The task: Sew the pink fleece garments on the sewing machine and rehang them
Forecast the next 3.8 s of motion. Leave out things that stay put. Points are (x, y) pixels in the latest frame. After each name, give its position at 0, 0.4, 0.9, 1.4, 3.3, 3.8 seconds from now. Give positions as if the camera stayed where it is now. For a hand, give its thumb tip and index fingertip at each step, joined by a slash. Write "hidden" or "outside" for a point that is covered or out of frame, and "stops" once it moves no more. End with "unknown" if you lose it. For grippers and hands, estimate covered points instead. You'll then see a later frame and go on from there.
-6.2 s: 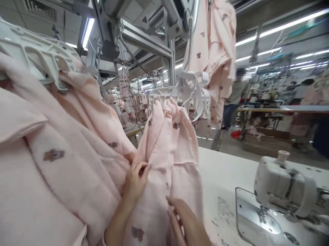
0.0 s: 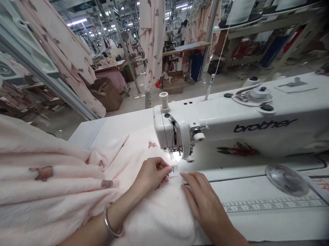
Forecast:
pink fleece garment with bear print: (98, 184) (106, 178) (108, 178) (107, 179) (97, 169) (100, 168)
small white size label: (174, 171) (173, 170) (173, 169) (173, 169) (174, 160) (172, 160)
left hand: (171, 168)/(168, 172) (170, 168)/(168, 172) (171, 168)/(168, 172) (170, 167)/(168, 172) (162, 188)/(173, 169) (161, 184)/(172, 165)

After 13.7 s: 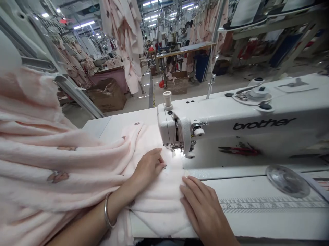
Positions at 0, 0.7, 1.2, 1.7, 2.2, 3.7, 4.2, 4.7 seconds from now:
pink fleece garment with bear print: (95, 174) (107, 175) (107, 176) (104, 172) (106, 170) (107, 166) stops
small white size label: (168, 163) (178, 170) (178, 170) (179, 170) (179, 170) (176, 156) stops
left hand: (164, 162)/(164, 164) (176, 166)/(174, 170) (175, 166)/(174, 170) (171, 193)/(179, 177) (171, 196)/(180, 176) (167, 186)/(174, 168) (166, 183)/(174, 165) (166, 179)/(173, 161)
right hand: (188, 196)/(181, 189) (187, 186)/(183, 174) stops

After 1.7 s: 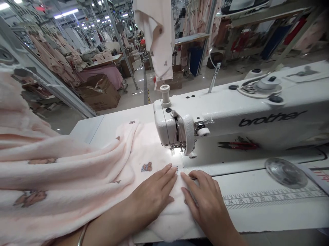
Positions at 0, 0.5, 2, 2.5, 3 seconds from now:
pink fleece garment with bear print: (98, 178) (101, 174) (101, 170) stops
small white size label: (178, 169) (179, 169) (174, 155) stops
left hand: (172, 195)/(179, 177) (172, 198)/(181, 176) (167, 187)/(173, 167) (166, 184)/(174, 164) (165, 180)/(171, 161)

